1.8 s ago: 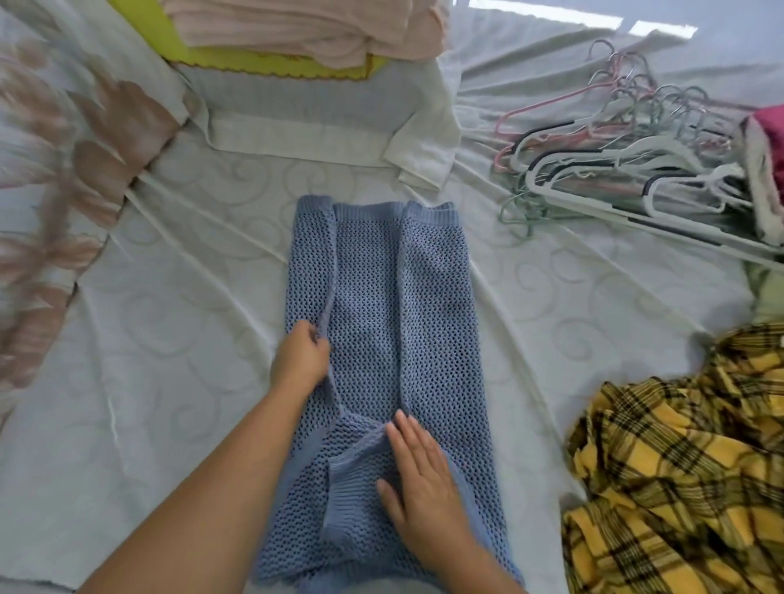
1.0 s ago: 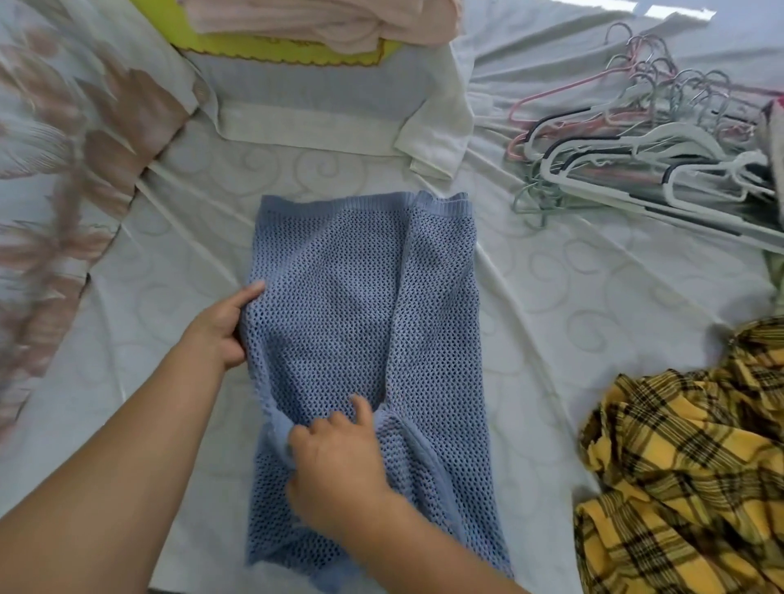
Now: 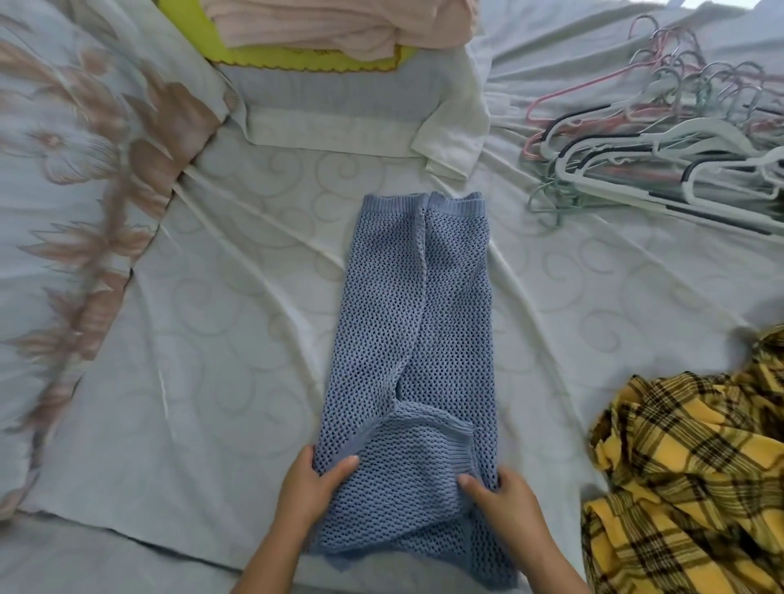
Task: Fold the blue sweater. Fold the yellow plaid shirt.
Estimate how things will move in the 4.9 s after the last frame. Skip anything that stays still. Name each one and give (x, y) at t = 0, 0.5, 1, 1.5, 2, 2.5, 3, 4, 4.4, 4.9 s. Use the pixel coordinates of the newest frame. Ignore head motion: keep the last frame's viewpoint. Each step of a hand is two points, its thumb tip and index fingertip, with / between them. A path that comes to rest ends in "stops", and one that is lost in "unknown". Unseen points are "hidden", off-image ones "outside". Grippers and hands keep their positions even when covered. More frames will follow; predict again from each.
blue knit sweater: (410, 386) (434, 380) (430, 327) (432, 325) (429, 323) (512, 389) outside outside outside outside
left hand: (373, 458)/(341, 450) (374, 395)/(374, 400) (373, 341)/(349, 339) (381, 269)/(347, 246) (378, 325)/(369, 335) (406, 373)/(424, 367) outside/(754, 417) outside outside outside/(735, 341)
right hand: (457, 476)/(467, 478) (525, 415)/(514, 398) (501, 352)/(525, 327) (508, 264)/(520, 269) (480, 335)/(478, 346) (597, 379)/(524, 357) outside outside outside outside

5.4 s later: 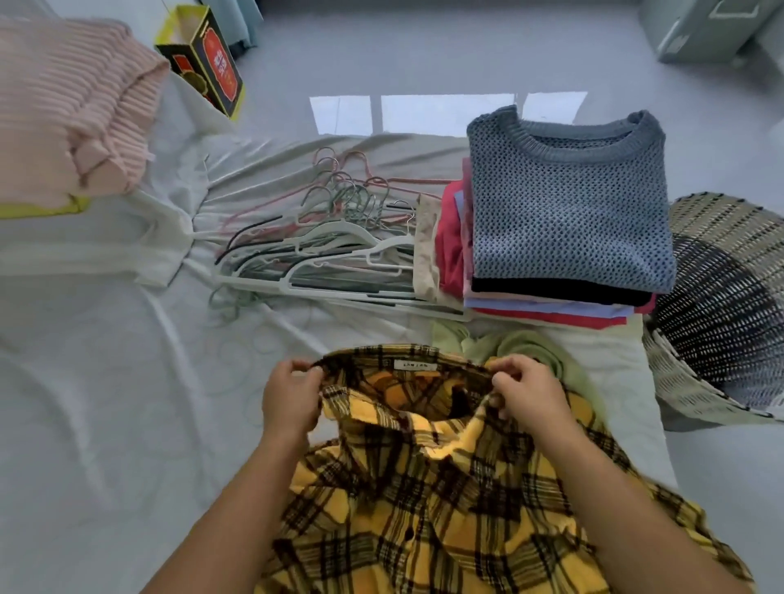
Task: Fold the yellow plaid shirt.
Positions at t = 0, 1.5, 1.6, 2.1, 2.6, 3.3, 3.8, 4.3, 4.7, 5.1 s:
yellow plaid shirt: (447, 496) (437, 467) (422, 465) (270, 507) (22, 585) (246, 485) (266, 512) (264, 522) (263, 523) (260, 529)
left hand: (316, 365)/(319, 368) (113, 430)/(108, 428) (45, 449)/(35, 447) unknown
right hand: (497, 369)/(486, 363) (495, 346)/(483, 366) (482, 356)/(470, 381) unknown

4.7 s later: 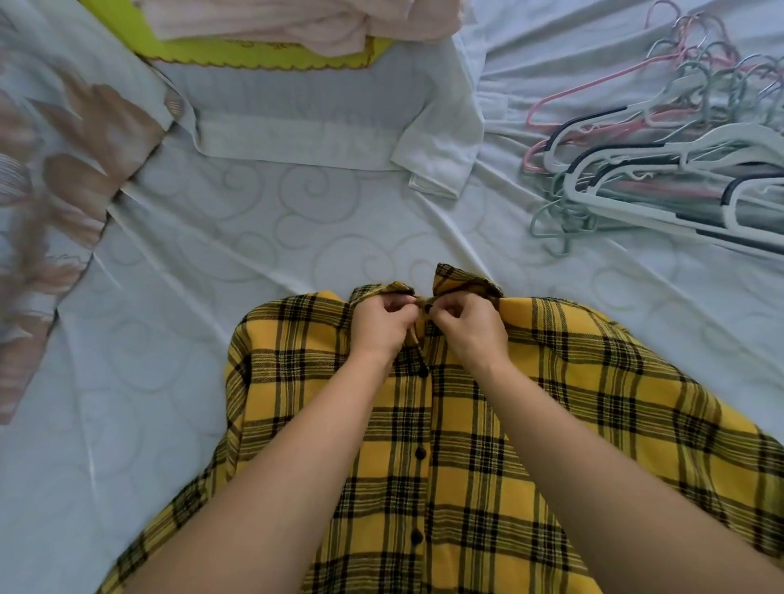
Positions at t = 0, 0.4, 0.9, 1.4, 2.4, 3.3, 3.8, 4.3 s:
yellow plaid shirt: (441, 465) (438, 468) (441, 467) (439, 470) (444, 514) outside hidden hidden
left hand: (416, 307)/(416, 301) (425, 310)/(426, 303) (433, 309)/(434, 307) (431, 314)/(437, 319) (271, 389)/(265, 389) unknown
right hand: (433, 303)/(429, 304) (435, 305)/(433, 306) (441, 309)/(436, 309) (443, 316)/(443, 307) (591, 377)/(597, 397) unknown

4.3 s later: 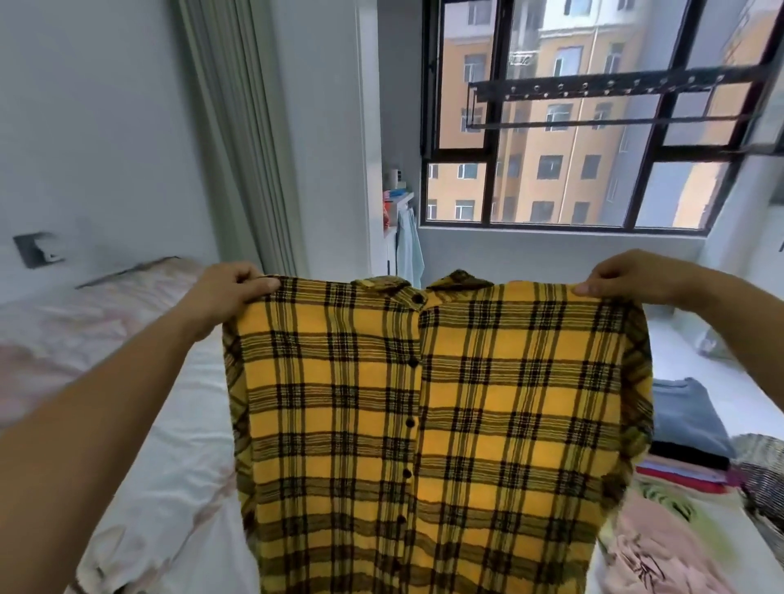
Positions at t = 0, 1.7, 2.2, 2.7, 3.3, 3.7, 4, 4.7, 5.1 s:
yellow plaid shirt: (431, 441) (414, 361) (414, 490) (410, 515) (401, 503) (387, 469) (420, 505) (426, 517) (424, 509)
left hand: (281, 279)/(265, 292) (315, 322)/(312, 337) unknown
right hand: (560, 283)/(580, 301) (496, 320)/(510, 330) (525, 542)/(534, 554) (477, 585)/outside (371, 556)/(363, 557) (382, 540)/(373, 551) (414, 497)/(413, 511) (472, 492)/(469, 491) (462, 505)/(474, 518)

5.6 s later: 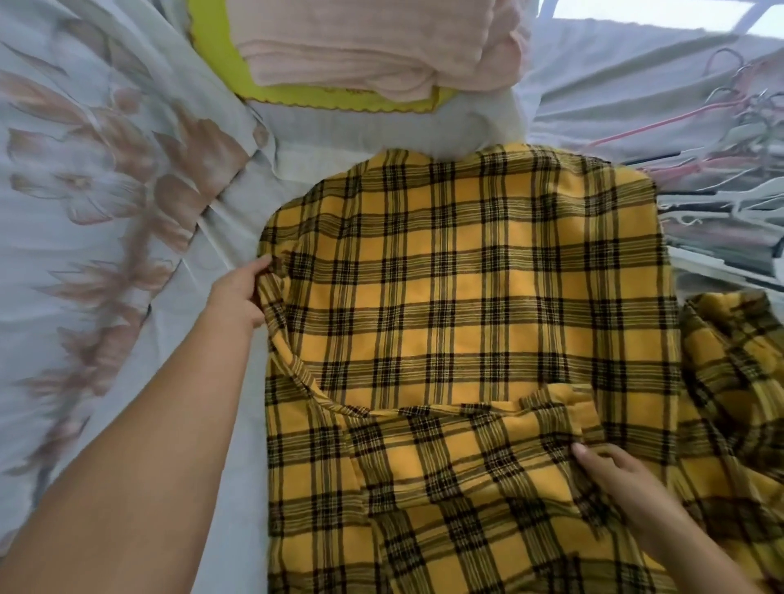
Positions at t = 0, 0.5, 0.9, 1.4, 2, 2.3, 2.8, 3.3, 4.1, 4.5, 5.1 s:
yellow plaid shirt: (472, 392) (498, 393) (503, 452) (517, 454) (485, 431) (491, 413) (496, 441) (508, 465) (444, 486) (428, 459) (418, 460)
left hand: (275, 257)/(280, 262) (394, 355)/(372, 334) outside/(394, 590) outside outside outside outside outside/(284, 593) (311, 519)/(327, 506) (347, 443)/(272, 417) (112, 511)/(105, 504)
right hand: (565, 436)/(584, 443) (580, 436)/(602, 436) (676, 494)/(653, 495) outside/(753, 512) (374, 355)/(376, 323) (385, 441)/(393, 382) (443, 465)/(441, 408) (560, 470)/(577, 410) (512, 481)/(499, 486) (472, 497)/(462, 470) outside

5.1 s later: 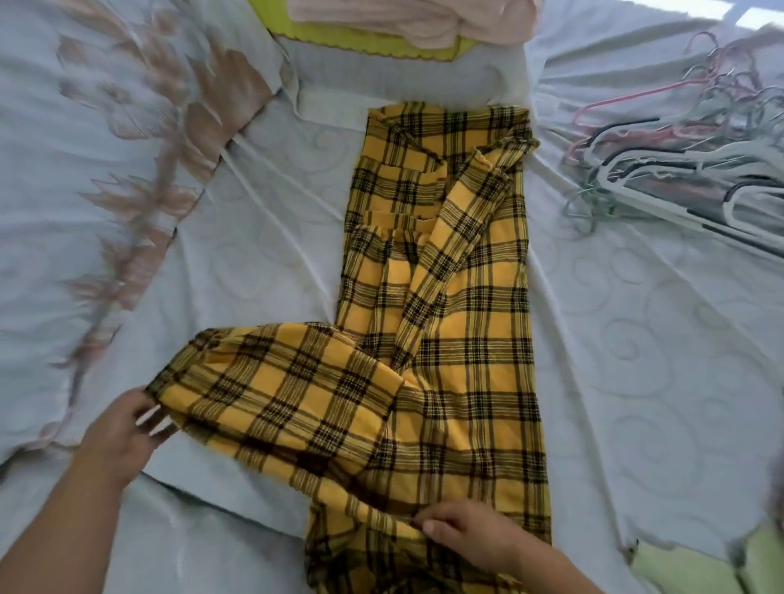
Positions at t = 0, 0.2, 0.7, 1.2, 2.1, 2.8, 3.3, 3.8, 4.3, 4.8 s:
yellow plaid shirt: (429, 361) (427, 364) (433, 371) (436, 372) (429, 399) (432, 387) (434, 331) (437, 322) (433, 438) (426, 450)
left hand: (157, 398)/(154, 388) (201, 394)/(213, 392) (360, 199)/(350, 198) (406, 378)/(353, 357) (339, 542)/(337, 525) (329, 382)/(308, 372) (362, 185)/(340, 195) (356, 168)/(373, 162) (353, 421)/(363, 398) (347, 372)/(326, 360)
right hand: (414, 512)/(409, 511) (419, 524)/(407, 519) (478, 500)/(468, 558) (500, 542)/(501, 544) (512, 567)/(511, 580) (524, 380)/(546, 366) (500, 184)/(520, 199) (516, 164)/(511, 152) (528, 420)/(501, 415) (492, 384)/(525, 374)

